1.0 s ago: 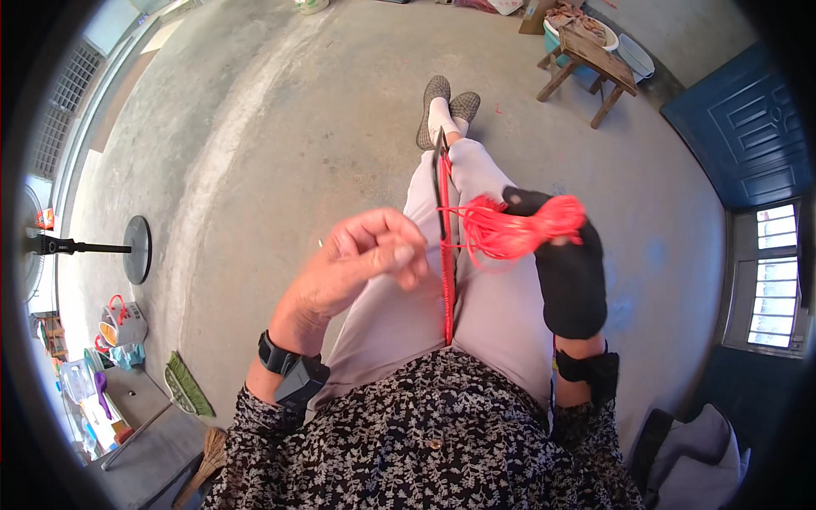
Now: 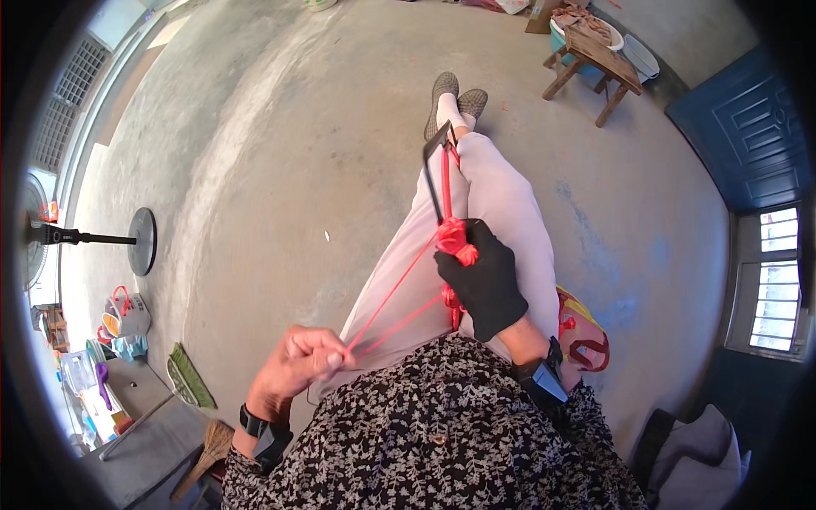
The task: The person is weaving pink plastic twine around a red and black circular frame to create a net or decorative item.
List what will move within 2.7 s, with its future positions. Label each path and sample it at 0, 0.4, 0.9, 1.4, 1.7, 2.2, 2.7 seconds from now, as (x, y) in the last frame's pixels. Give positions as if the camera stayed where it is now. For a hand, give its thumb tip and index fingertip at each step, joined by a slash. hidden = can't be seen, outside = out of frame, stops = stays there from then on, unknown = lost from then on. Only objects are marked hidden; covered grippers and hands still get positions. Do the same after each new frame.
bundle of pink plastic twine: (454, 241) (537, 206) (395, 189) (148, 331) (356, 246) (376, 226) (433, 202)
left hand: (337, 340)/(347, 345) (348, 197)/(374, 168) (354, 174)/(374, 176) (108, 248)/(131, 265) (376, 236)/(370, 214) (389, 221)/(379, 206) (423, 212)/(426, 175)
right hand: (436, 256)/(454, 230) (543, 183)/(535, 167) (471, 213)/(486, 165) (420, 281)/(421, 261) (492, 341)/(493, 335) (539, 256)/(532, 229) (458, 215)/(456, 189)

